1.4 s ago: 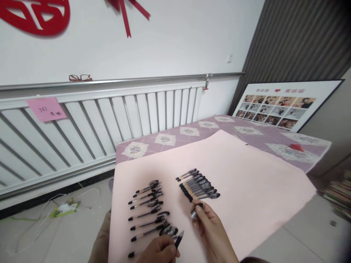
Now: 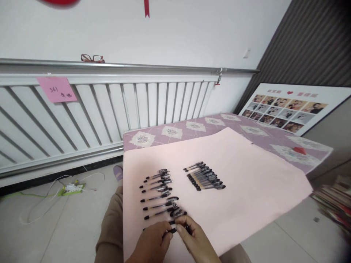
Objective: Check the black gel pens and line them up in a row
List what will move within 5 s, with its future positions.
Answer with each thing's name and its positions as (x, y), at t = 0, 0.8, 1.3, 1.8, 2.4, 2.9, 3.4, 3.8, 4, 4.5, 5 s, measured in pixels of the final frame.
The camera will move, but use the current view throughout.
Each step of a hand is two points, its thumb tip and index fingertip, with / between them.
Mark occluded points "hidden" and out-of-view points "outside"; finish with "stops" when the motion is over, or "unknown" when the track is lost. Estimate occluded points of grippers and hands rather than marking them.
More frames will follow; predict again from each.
black gel pen: (166, 231) (167, 234) (168, 237) (167, 237) (165, 227) (160, 215) (158, 207) (159, 208) stops
clear pen cap with black clip: (188, 229) (187, 231) (189, 233) (190, 228) (186, 224) (180, 212) (177, 205) (192, 199) (196, 201) (190, 205) (183, 210)
left hand: (168, 234)/(171, 237) (169, 236)/(174, 247) (171, 239)/(175, 245) (169, 239)/(173, 236) (168, 226)/(170, 223) (163, 214)/(165, 214) (162, 205)/(164, 205) (162, 206)/(165, 206) (163, 207)/(166, 207) (165, 209)/(168, 206) (164, 210)/(169, 206)
right hand: (175, 224)/(175, 227) (176, 230)/(176, 233) (177, 230)/(182, 238) (186, 227)/(184, 229) (186, 223)/(181, 223) (180, 211)/(175, 211) (178, 205)/(172, 205) (187, 196)/(183, 197) (191, 195)/(188, 198) (184, 195)/(182, 202) (190, 213)/(180, 202)

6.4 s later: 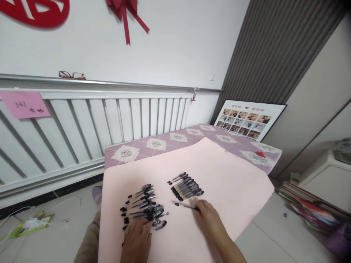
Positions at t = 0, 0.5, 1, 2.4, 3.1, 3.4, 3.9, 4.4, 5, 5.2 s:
black gel pen: (188, 207) (160, 235) (142, 233) (144, 238) (144, 239) (143, 239) (144, 239) (144, 238) (145, 248) (145, 249)
clear pen cap with black clip: (197, 210) (169, 236) (178, 224) (172, 233) (173, 234) (173, 235) (173, 235) (177, 232) (170, 237) (167, 239)
left hand: (147, 230)/(152, 221) (160, 232)/(163, 229) (146, 232)/(151, 232) (150, 234)/(156, 234) (150, 237)/(155, 234) (149, 237)/(155, 234) (148, 238)/(155, 234) (148, 236)/(155, 234) (152, 246)/(156, 234) (155, 245)/(160, 235)
right hand: (197, 210)/(195, 210) (169, 236)/(165, 235) (175, 224)/(173, 225) (161, 229)/(162, 236) (162, 229)/(163, 236) (162, 234)/(161, 230) (162, 234)/(161, 231) (167, 230)/(165, 231) (163, 237)/(159, 238) (161, 239)/(155, 235)

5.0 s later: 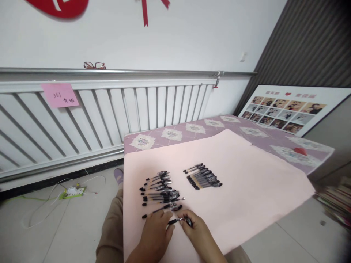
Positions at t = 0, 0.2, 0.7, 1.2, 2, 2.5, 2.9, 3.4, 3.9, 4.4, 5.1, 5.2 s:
black gel pen: (165, 225) (164, 226) (156, 227) (156, 222) (158, 220) stops
clear pen cap with black clip: (188, 221) (186, 222) (188, 218) (180, 216) (183, 215) (183, 216) (179, 214) (180, 215) (180, 215) hidden hidden hidden
black gel pen: (209, 186) (209, 186) (209, 186) (209, 186) (209, 186) (209, 186) (209, 186) (209, 187) (210, 192) (182, 215) (171, 222) (171, 222)
clear pen cap with black clip: hidden hidden hidden hidden hidden hidden hidden hidden (220, 194) (192, 216) (201, 212) (198, 216)
left hand: (170, 225)/(174, 216) (172, 225)/(177, 218) (168, 221)/(170, 223) (169, 215)/(170, 217) (163, 220)/(165, 216) (162, 218)/(166, 218) (162, 217)/(167, 217) (166, 224)/(172, 223) (167, 223)/(173, 223) (177, 215)/(182, 209) (170, 221)/(174, 223) (170, 222)/(174, 223)
right hand: (180, 219)/(177, 220) (179, 221)/(173, 216) (182, 217)/(178, 217) (180, 215)/(175, 215) (186, 217)/(178, 214) (186, 218)/(179, 211) (184, 215)/(178, 212) (219, 192)/(216, 183) (222, 196)/(218, 194) (192, 218)/(189, 218) (196, 209)/(197, 209) (190, 212)/(194, 218)

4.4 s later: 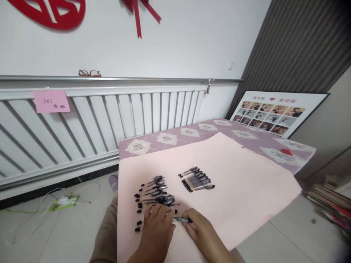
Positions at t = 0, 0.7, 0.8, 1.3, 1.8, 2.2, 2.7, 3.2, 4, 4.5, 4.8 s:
black gel pen: (173, 218) (164, 226) (164, 226) (162, 228) (162, 228) (161, 229) (159, 233) stops
clear pen cap with black clip: (185, 220) (193, 215) (190, 219) (185, 224) (184, 224) (183, 224) (186, 225) (177, 228) (179, 228) (177, 230) (172, 232)
left hand: (171, 220)/(175, 213) (163, 226)/(168, 228) (163, 228)/(168, 228) (164, 227)/(168, 230) (163, 228)/(168, 228) (163, 228)/(167, 231) (160, 230)/(162, 236) (157, 234)/(160, 232) (158, 233)/(160, 230) stops
right hand: (185, 221)/(182, 222) (188, 212)/(190, 212) (182, 215)/(187, 222) (175, 219)/(177, 226) (173, 221)/(174, 220) (174, 221)/(174, 221) (177, 224)/(176, 226) (174, 227)/(171, 229) (181, 229)/(176, 220) (176, 231)/(173, 223) (178, 236)/(174, 231)

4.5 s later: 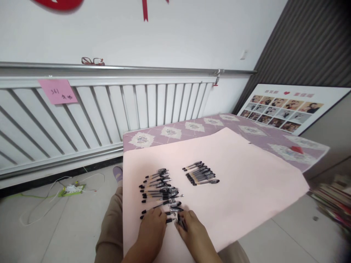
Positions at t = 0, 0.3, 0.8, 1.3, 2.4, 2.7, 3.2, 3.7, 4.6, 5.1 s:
black gel pen: (207, 182) (207, 182) (207, 182) (206, 183) (171, 224) (157, 216) (164, 219) (168, 226) (164, 230) (160, 233)
clear pen cap with black clip: hidden hidden hidden hidden (183, 225) (196, 215) (194, 222) (190, 228) (184, 230) (181, 231)
left hand: (163, 222)/(166, 220) (163, 221)/(166, 221) (164, 220)/(167, 220) (163, 220)/(169, 220) (173, 222)/(174, 221) (164, 216)/(166, 219) (166, 220)/(169, 222) (170, 229)/(174, 228) (164, 231)/(167, 233) (164, 235)/(169, 232)
right hand: (181, 222)/(178, 215) (182, 227)/(179, 222) (187, 215)/(187, 218) (215, 186)/(209, 180) (179, 225)/(174, 225) (192, 215)/(191, 215) (182, 215)/(184, 222) (178, 226)/(177, 224) (175, 228)/(176, 233) (174, 232)/(171, 232)

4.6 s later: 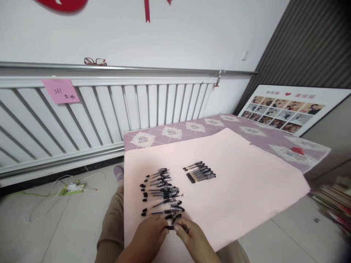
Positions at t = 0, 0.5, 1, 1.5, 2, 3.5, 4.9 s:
black gel pen: (165, 227) (161, 230) (159, 231) (156, 230) (157, 225) (144, 226) (144, 226)
clear pen cap with black clip: (185, 228) (182, 229) (181, 227) (181, 228) (187, 221) hidden hidden
left hand: (164, 229)/(167, 231) (164, 233)/(170, 230) (165, 230)/(168, 231) (165, 229)/(168, 230) (162, 225)/(169, 225) (156, 222)/(160, 223) (154, 226)/(158, 221)
right hand: (176, 226)/(176, 231) (175, 230)/(172, 230) (171, 223)/(176, 232) (171, 223)/(173, 232) (179, 220)/(178, 220) (170, 219)/(164, 221) (201, 198)/(196, 192)

